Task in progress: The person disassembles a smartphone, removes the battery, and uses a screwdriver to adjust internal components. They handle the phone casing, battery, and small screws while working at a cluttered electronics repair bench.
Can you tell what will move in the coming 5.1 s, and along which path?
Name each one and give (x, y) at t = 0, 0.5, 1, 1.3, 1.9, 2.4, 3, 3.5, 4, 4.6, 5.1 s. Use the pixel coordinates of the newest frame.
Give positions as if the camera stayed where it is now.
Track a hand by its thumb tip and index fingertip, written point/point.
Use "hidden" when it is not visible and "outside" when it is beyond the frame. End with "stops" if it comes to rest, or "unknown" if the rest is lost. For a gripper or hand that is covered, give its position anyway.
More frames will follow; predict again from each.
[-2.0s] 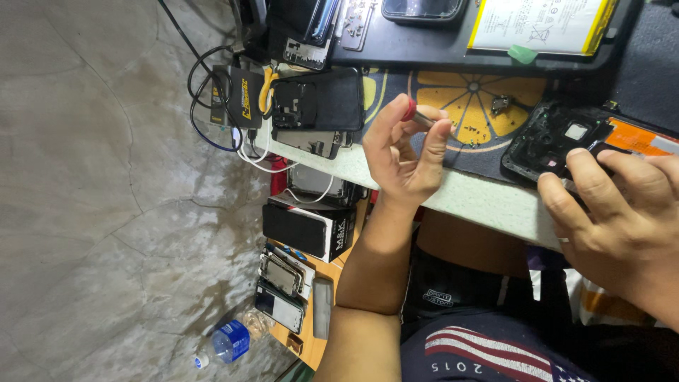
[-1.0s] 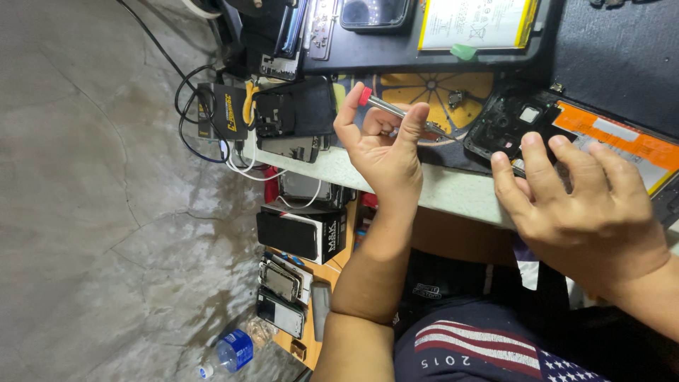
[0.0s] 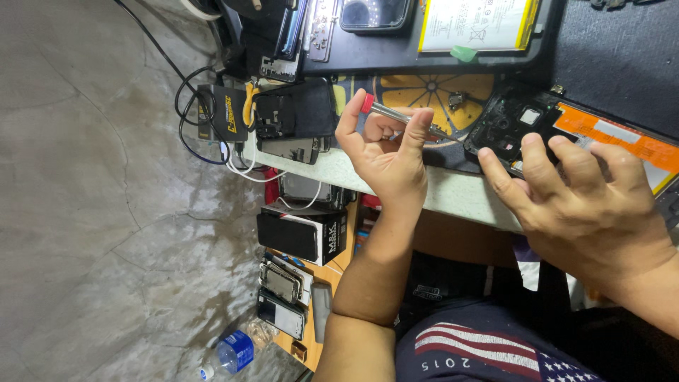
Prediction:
red-capped precision screwdriver: (412, 122) (414, 128) (414, 134) (415, 137) (420, 138) (461, 143) (447, 140) (455, 149) (451, 142) (456, 146) (462, 148)
left hand: (425, 114)/(364, 93) (429, 124)/(368, 105) (431, 131)/(366, 119) (434, 133)/(369, 123) (442, 134)/(378, 124) (477, 140)/(444, 127) (460, 137)/(433, 122) (460, 145)/(439, 139) (458, 139)/(436, 125) (465, 144)/(443, 131) (471, 147)/(444, 132)

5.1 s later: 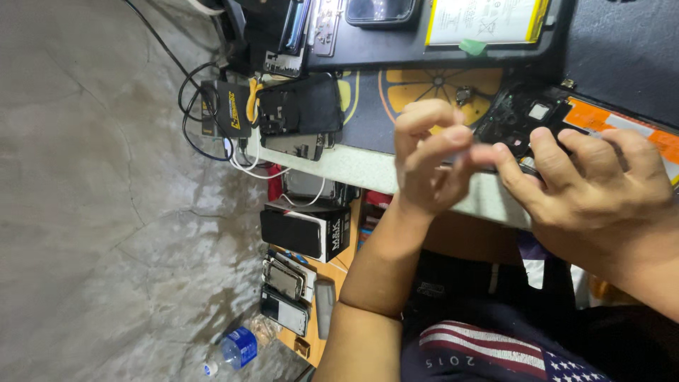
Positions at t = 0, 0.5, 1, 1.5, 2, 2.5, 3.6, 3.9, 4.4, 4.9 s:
red-capped precision screwdriver: (469, 145) (456, 137) (471, 142) (364, 126) (394, 129) (404, 130) (435, 124) (447, 106) (459, 93) (460, 95)
opened smartphone with orange battery: (577, 141) (573, 140) (577, 140) (578, 144) (577, 138) (572, 139) (572, 140) (582, 140) (594, 137) (594, 137)
left hand: (478, 144)/(451, 129) (468, 136)/(447, 122) (479, 139)/(459, 133) (388, 129)/(313, 125) (416, 130)/(354, 117) (427, 133)/(367, 119) (458, 132)/(381, 94) (473, 110)/(392, 74) (483, 97)/(401, 59) (485, 98)/(402, 62)
right hand: (514, 177)/(502, 147) (522, 180)/(493, 142) (520, 180)/(495, 143) (531, 177)/(505, 148) (532, 179)/(506, 156) (531, 180)/(507, 155) (542, 182)/(521, 158) (537, 185)/(520, 157) (537, 185)/(528, 150) (535, 184)/(529, 149)

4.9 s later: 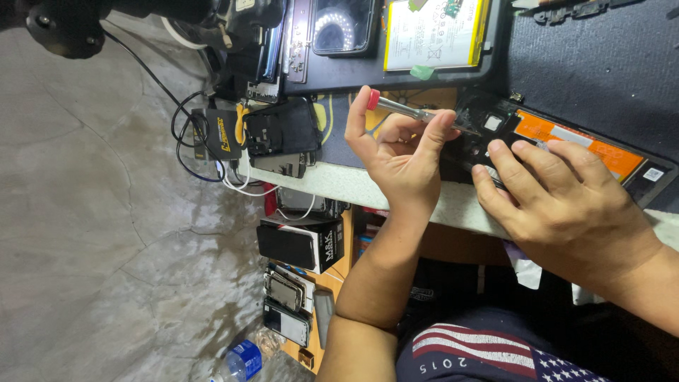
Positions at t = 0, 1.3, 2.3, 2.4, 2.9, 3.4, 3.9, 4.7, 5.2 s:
red-capped precision screwdriver: (423, 116) (424, 118) (429, 123) (433, 126) (456, 141) (468, 139) (469, 137) (465, 135) (462, 133)
left hand: (446, 118)/(369, 89) (446, 119)/(369, 91) (455, 125)/(385, 109) (458, 128)/(387, 113) (477, 140)/(435, 132) (483, 140)/(453, 131) (476, 139)/(459, 127) (478, 144)/(464, 130) (474, 135)/(440, 120)
right hand: (497, 195)/(489, 163) (499, 198)/(491, 165) (499, 197)/(493, 169) (499, 197)/(495, 171) (498, 197)/(501, 177) (499, 199)/(490, 177) (496, 198)/(494, 176) (496, 194)/(487, 171) (497, 198)/(489, 169)

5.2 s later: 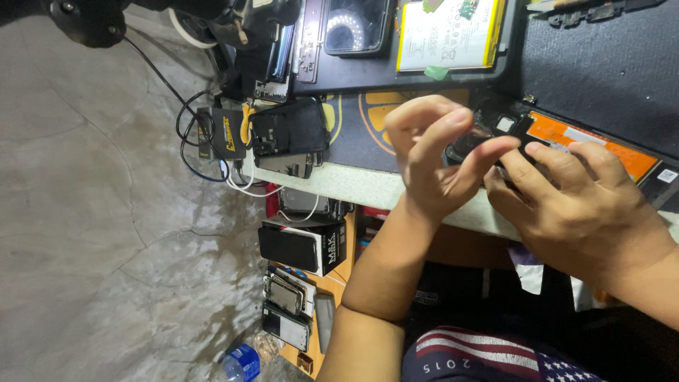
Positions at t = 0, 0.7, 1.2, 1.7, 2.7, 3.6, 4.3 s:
red-capped precision screwdriver: (480, 132) (484, 133) (485, 133) (486, 133) (360, 161) (370, 160) (415, 138)
left hand: (490, 134)/(459, 118) (488, 135)/(469, 123) (493, 139)/(467, 123) (488, 133)/(478, 120) (378, 162)/(323, 154) (386, 161)/(328, 141) (422, 131)/(369, 107)
right hand: (509, 199)/(500, 169) (508, 197)/(498, 170) (506, 198)/(501, 172) (505, 197)/(495, 171) (523, 190)/(500, 175) (526, 199)/(500, 177) (510, 194)/(505, 170)

